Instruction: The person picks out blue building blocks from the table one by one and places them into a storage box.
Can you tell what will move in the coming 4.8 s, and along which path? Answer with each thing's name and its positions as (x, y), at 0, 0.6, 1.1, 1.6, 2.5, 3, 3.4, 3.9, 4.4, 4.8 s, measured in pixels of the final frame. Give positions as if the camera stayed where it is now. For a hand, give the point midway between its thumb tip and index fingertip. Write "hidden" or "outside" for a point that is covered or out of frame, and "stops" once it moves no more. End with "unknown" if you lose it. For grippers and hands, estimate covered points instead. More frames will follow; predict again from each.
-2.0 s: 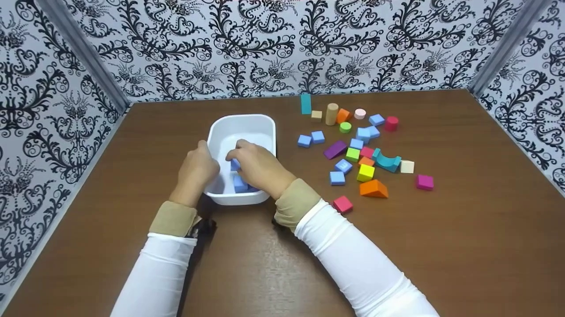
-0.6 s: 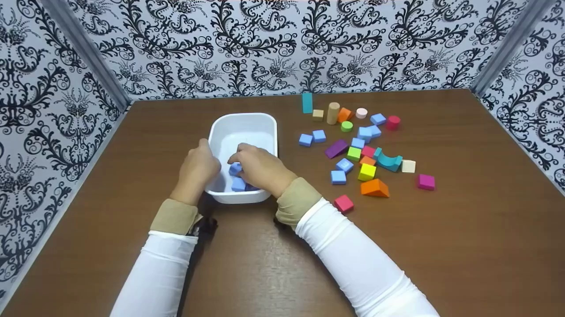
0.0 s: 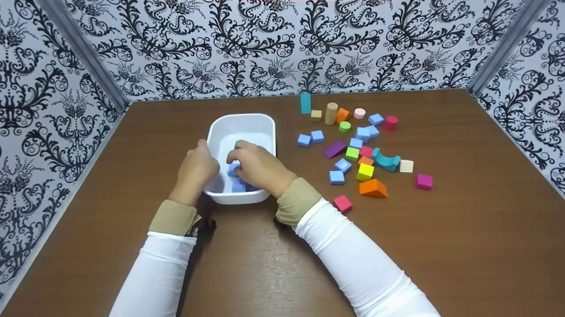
light blue square block: (304, 140) (304, 140) (304, 140) (299, 141) (298, 148) (296, 147) (295, 137) (278, 129) (248, 146) (239, 159)
right hand: (233, 168) (255, 134) (291, 126) (295, 146) (299, 148) (298, 147) (296, 137) (276, 133) (247, 152) (240, 161)

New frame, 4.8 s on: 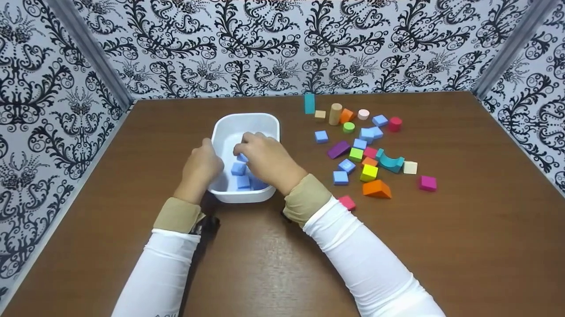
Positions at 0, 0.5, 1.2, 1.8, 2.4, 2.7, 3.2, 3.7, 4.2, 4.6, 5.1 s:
light blue square block: (243, 158) (251, 159) stops
right hand: (244, 160) (252, 156) (253, 156) (254, 157) (253, 144) (267, 131) (317, 111) (358, 127) (364, 137) stops

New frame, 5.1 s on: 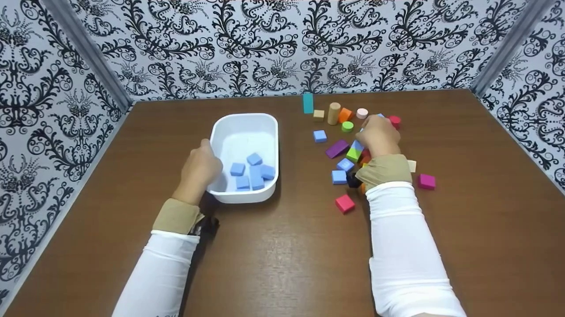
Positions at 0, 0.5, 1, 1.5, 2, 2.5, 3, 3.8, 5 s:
light blue square block: (362, 131) (359, 123) (338, 123) (315, 125) (287, 132) (247, 160) (237, 177) stops
right hand: (363, 137) (361, 127) (341, 128) (317, 127) (285, 133) (245, 163) (233, 180) (236, 184) (265, 147)

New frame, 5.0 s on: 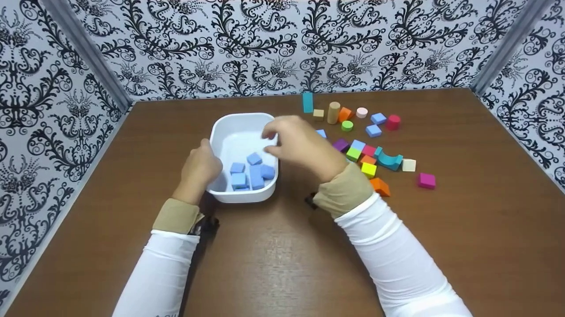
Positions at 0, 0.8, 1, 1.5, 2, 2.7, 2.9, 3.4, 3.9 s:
light blue square block: (344, 165) (344, 165) (344, 165) (345, 165) (340, 158) (334, 148) (332, 145) (301, 136) (265, 143)
right hand: (265, 146) (333, 163) (342, 161) (344, 162) (344, 162) (338, 149) (333, 146) (300, 138) (261, 147)

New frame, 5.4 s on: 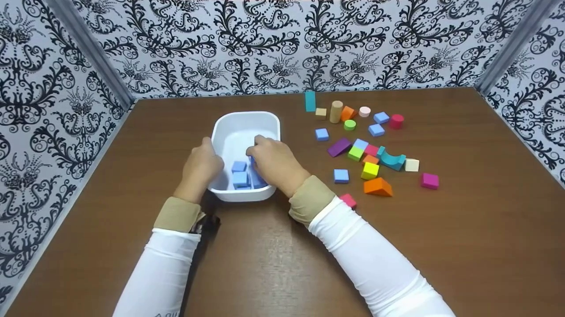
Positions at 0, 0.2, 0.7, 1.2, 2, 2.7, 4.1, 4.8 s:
light blue square block: (360, 144) (360, 144) (360, 144) (360, 144) (360, 144) (360, 144) (359, 137) (353, 126)
right hand: (253, 160) (253, 157) (254, 159) (255, 148) (335, 124) (359, 144) (361, 144) (356, 129)

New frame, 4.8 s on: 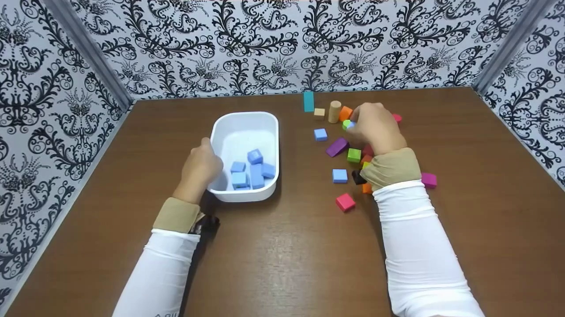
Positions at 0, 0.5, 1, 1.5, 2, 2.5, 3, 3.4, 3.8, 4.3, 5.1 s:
light blue square block: (351, 126) (331, 127) (306, 132) (283, 141) (264, 158) (253, 172) stops
right hand: (354, 129) (332, 128) (304, 132) (278, 143) (260, 162) (249, 178) (251, 180) (251, 180) (251, 180) (250, 183) (250, 177)

